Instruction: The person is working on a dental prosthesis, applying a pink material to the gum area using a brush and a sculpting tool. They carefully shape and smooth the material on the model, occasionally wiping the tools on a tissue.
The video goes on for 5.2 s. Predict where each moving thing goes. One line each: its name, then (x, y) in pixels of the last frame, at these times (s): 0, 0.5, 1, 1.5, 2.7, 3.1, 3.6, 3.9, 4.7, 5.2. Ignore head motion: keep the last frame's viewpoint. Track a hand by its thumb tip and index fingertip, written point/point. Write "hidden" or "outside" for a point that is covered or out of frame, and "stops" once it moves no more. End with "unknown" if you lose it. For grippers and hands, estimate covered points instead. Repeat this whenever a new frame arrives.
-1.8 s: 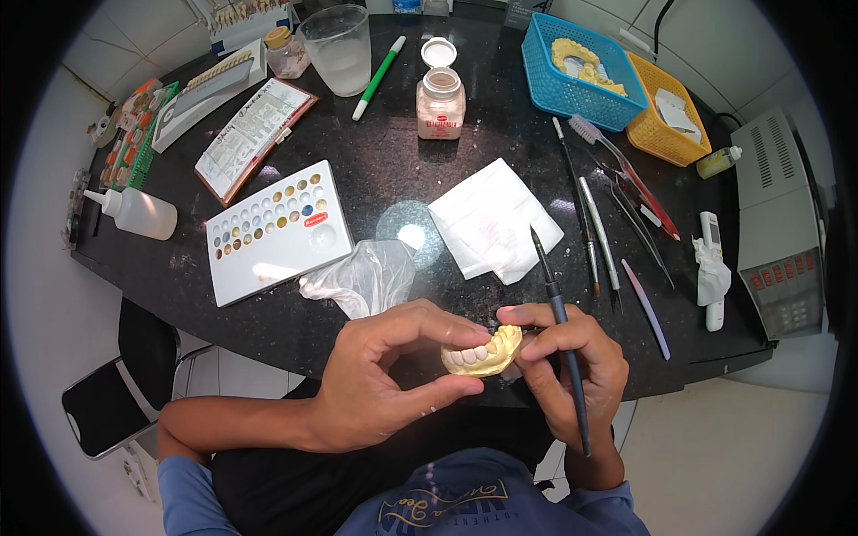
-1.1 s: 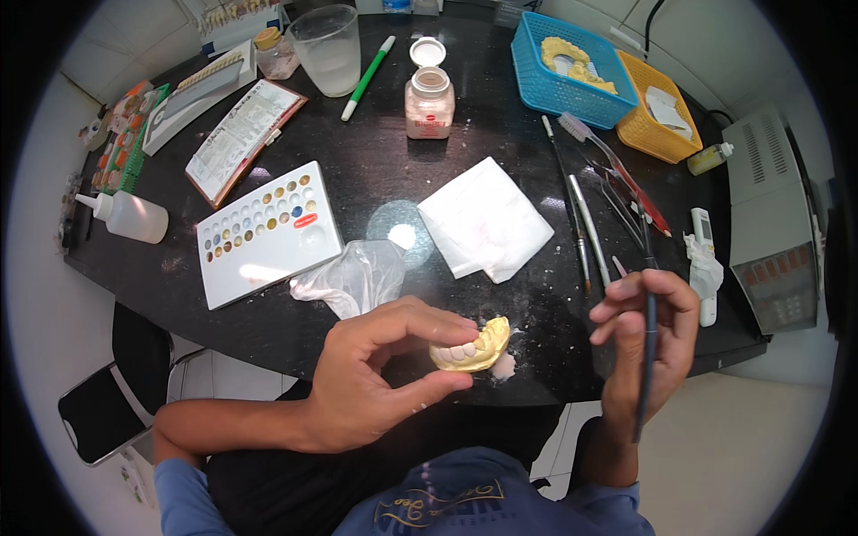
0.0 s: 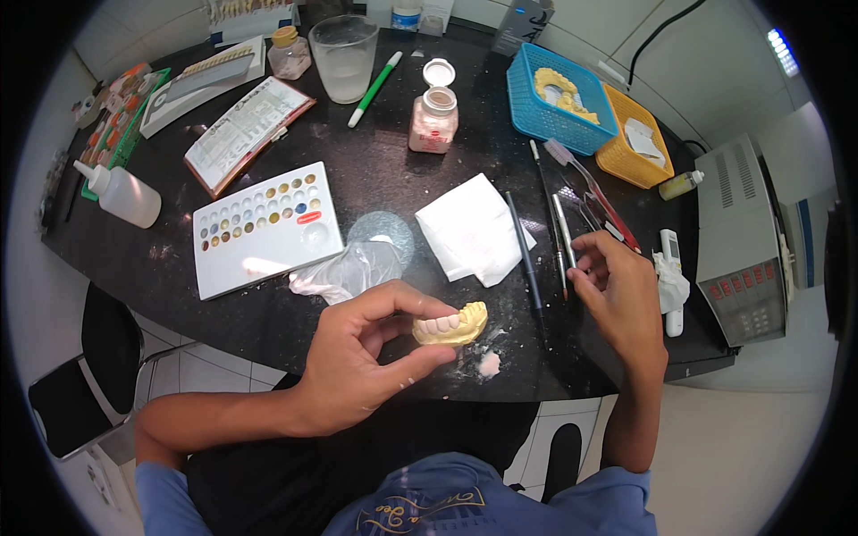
yellow dental model with pale pink teeth: (450, 326) (454, 337) (456, 338) (449, 342) (454, 340) (454, 341) (454, 341) (454, 342) (454, 340) (448, 345)
silver metal carving knife: (566, 244) (570, 379) (520, 382) (511, 384) (509, 395) (508, 394) (507, 393) (514, 395) (533, 397) (508, 396)
left hand: (447, 357)/(451, 315) (451, 371)/(457, 321) (450, 376)/(457, 327) (456, 373)/(460, 328) (452, 384)/(451, 339) unknown
right hand: (578, 273)/(582, 251) (559, 381)/(586, 356) (499, 384)/(524, 360) (496, 378)/(525, 359) (465, 397)/(495, 377) stops

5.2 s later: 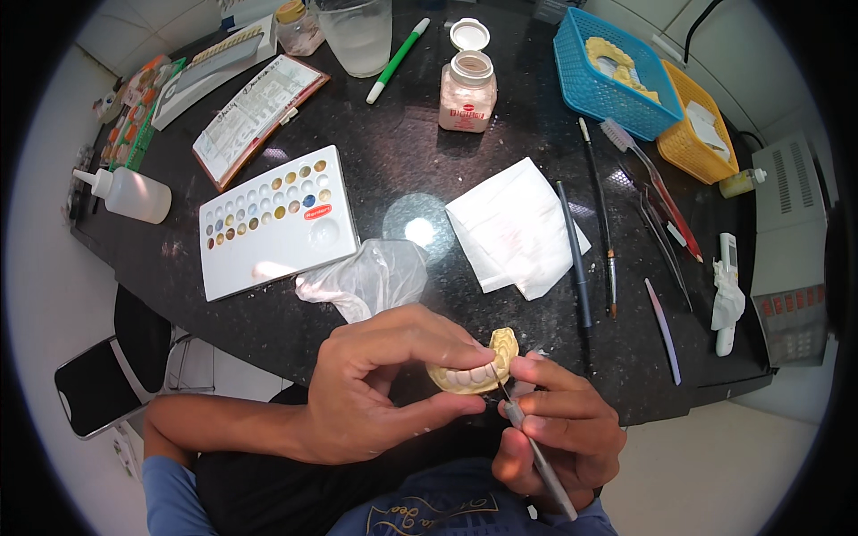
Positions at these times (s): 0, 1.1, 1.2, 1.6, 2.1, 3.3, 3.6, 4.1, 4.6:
yellow dental model with pale pink teeth: (476, 370) (476, 371) (476, 371) (475, 371) (475, 368) (471, 373) (469, 378) (464, 382) (460, 390)
silver metal carving knife: (534, 450) (535, 449) (535, 449) (535, 448) (534, 448) (578, 442) (558, 459) stops
left hand: (472, 413)/(479, 363) (473, 414)/(481, 365) (473, 414)/(480, 364) (473, 414)/(480, 366) (475, 411)/(478, 368) (454, 407)/(480, 356) (453, 412)/(483, 367) (449, 419)/(486, 377) (447, 427)/(485, 387)

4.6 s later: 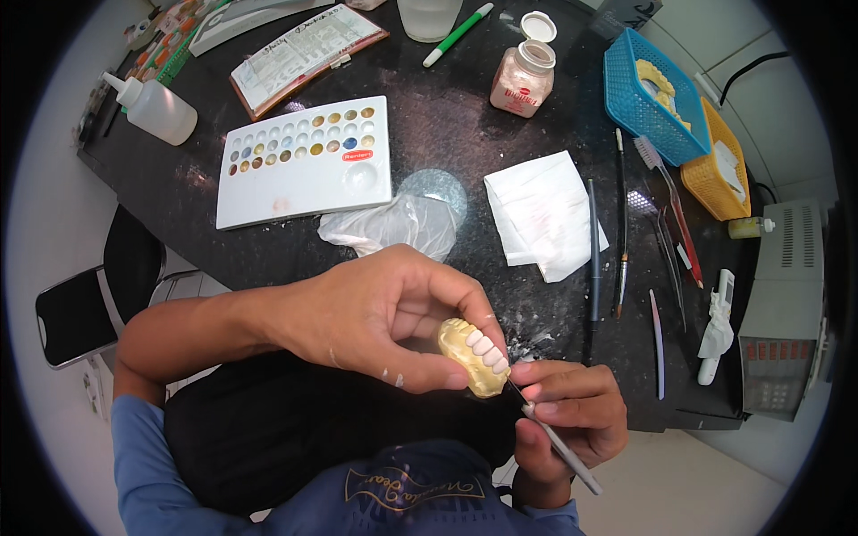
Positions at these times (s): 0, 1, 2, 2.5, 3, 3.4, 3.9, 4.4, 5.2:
yellow dental model with pale pink teeth: (473, 356) (473, 357) (473, 358) (480, 348) (488, 334) (493, 305) (485, 294) (475, 302) (472, 330)
silver metal carving knife: (554, 438) (549, 436) (543, 437) (685, 397) (668, 312) (644, 324) stops
black paintbrush with white end and brown bristles: (625, 222) (625, 222) (625, 222) (625, 222) (625, 222) (625, 222) outside (487, 525) (653, 460)
left hand: (456, 392)/(497, 358) (456, 395)/(498, 360) (456, 393)/(497, 358) (458, 380)/(492, 342) (470, 366)/(498, 325) (472, 334)/(499, 292) (479, 331)/(497, 281) (463, 335)/(487, 283) (454, 367)/(482, 314)
right hand: (500, 416)/(542, 403) (495, 415)/(534, 403) (492, 414)/(533, 402) (658, 389)/(663, 364) (653, 336)/(674, 305) (627, 243)/(640, 206) (456, 512)/(459, 497) (453, 491)/(464, 488) (588, 419)/(614, 399)

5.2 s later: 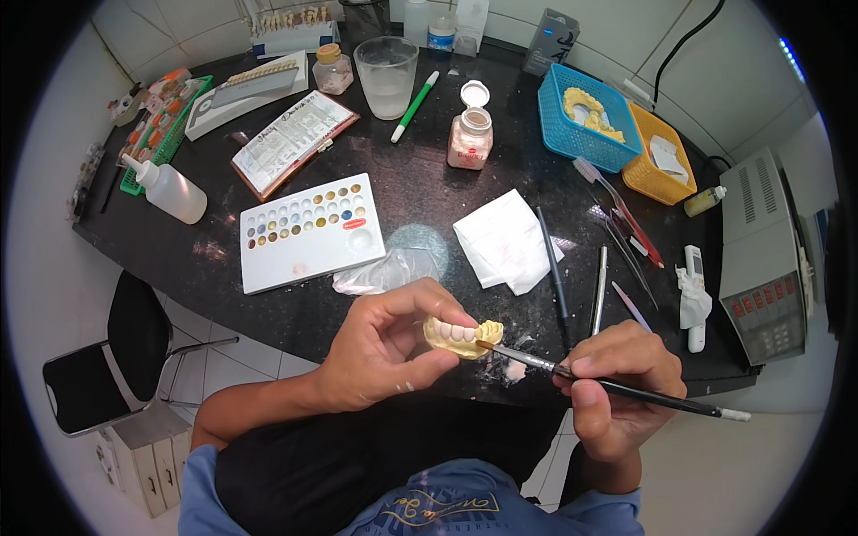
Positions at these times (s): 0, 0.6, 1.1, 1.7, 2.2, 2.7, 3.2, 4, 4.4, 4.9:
yellow dental model with pale pink teeth: (463, 336) (462, 339) (459, 323) (458, 314) (460, 312) (459, 320) (462, 321) (466, 332) stops
silver metal carving knife: (599, 301) (599, 301) (599, 301) (599, 301) (599, 301) (604, 290) (549, 352) (512, 373) (504, 368) (542, 318)
black paintbrush with white end and brown bristles: (614, 386) (627, 372) (547, 420) (598, 376) (634, 275) (624, 271) stops
left hand: (455, 366)/(468, 324) (458, 367)/(471, 326) (466, 352)/(471, 310) (461, 340)/(466, 298) (454, 344)/(460, 298) (472, 353)/(472, 304) (469, 354)/(468, 305) (464, 375)/(461, 321) (465, 373)/(460, 320) (465, 373)/(473, 320)
right hand: (568, 383)/(581, 361) (592, 374)/(609, 353) (481, 422)/(491, 401) (577, 388)/(597, 372) (634, 278)/(653, 262) (614, 302)/(630, 277) (545, 379)/(588, 350) (476, 391)/(520, 371) (474, 387)/(517, 369) (517, 358)/(547, 336)

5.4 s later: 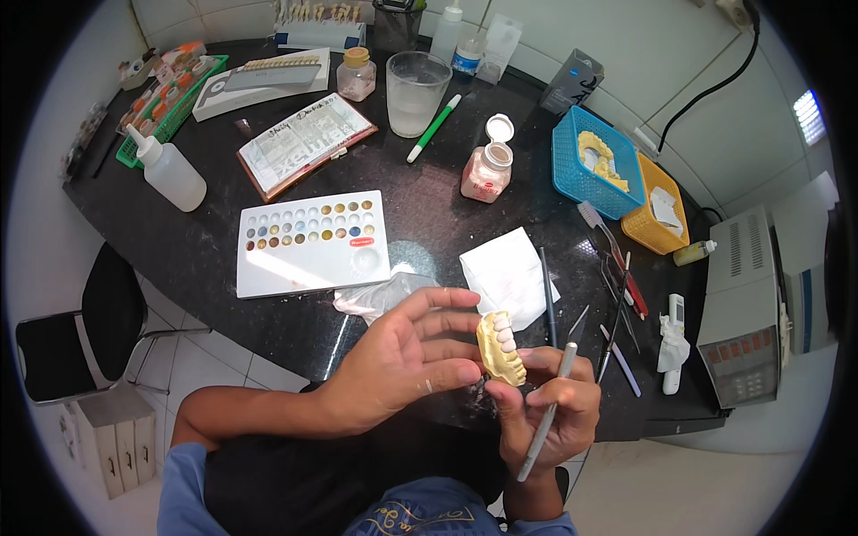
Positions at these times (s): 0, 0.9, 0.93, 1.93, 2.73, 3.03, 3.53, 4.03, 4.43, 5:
yellow dental model with pale pink teeth: (500, 348) (476, 351) (474, 351) (461, 360) stops
silver metal carving knife: (555, 395) (549, 389) (547, 391) (545, 431) (532, 428) (524, 431) stops
left hand: (475, 370)/(481, 307) (482, 368)/(498, 326) (485, 369)/(499, 327) (438, 365)/(481, 323) (440, 363)/(472, 327) (445, 366)/(471, 328) (437, 369)/(475, 330) stops
right hand: (482, 388)/(530, 391) (494, 369)/(527, 369) (491, 371)/(525, 372) (516, 439)/(541, 402) (500, 448)/(533, 433) (496, 453)/(528, 440) stops

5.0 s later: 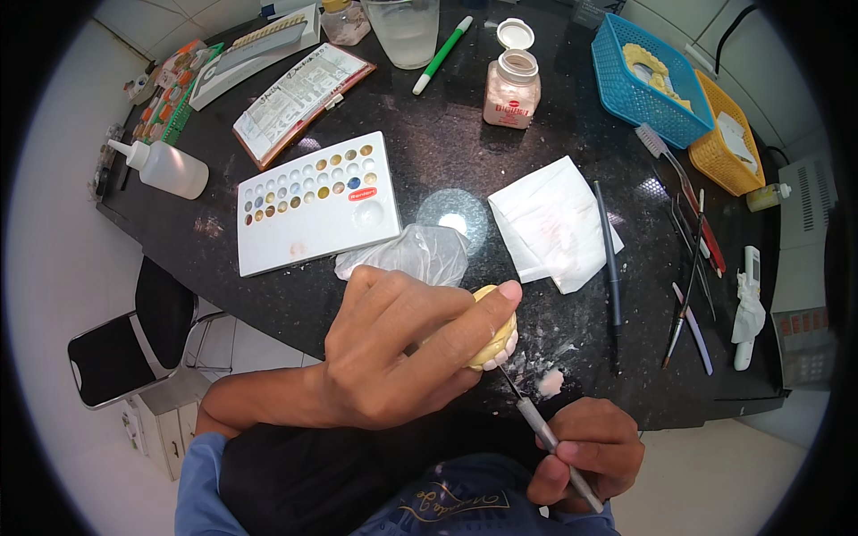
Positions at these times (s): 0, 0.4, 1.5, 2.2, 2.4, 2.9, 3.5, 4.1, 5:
yellow dental model with pale pink teeth: (491, 336) (491, 337) (490, 335) (489, 336) (487, 336) (468, 315) (486, 352) (518, 329) (487, 332)
silver metal carving knife: (552, 442) (548, 438) (548, 440) (548, 440) (548, 443) (484, 451) (623, 384) (565, 408) (549, 450)
left hand: (469, 341)/(505, 295) (466, 340)/(504, 298) (467, 339)/(506, 295) (465, 339)/(501, 291) (467, 339)/(497, 288) (456, 324)/(484, 262) (490, 367)/(503, 315) (489, 399)/(496, 248) (467, 394)/(489, 258)
right hand: (529, 450)/(565, 444) (526, 449)/(561, 440) (528, 448)/(560, 441) (528, 449)/(560, 441) (532, 453)/(560, 446) (468, 481)/(482, 465) (544, 399)/(580, 363) (471, 380)/(534, 372) (502, 426)/(544, 390)

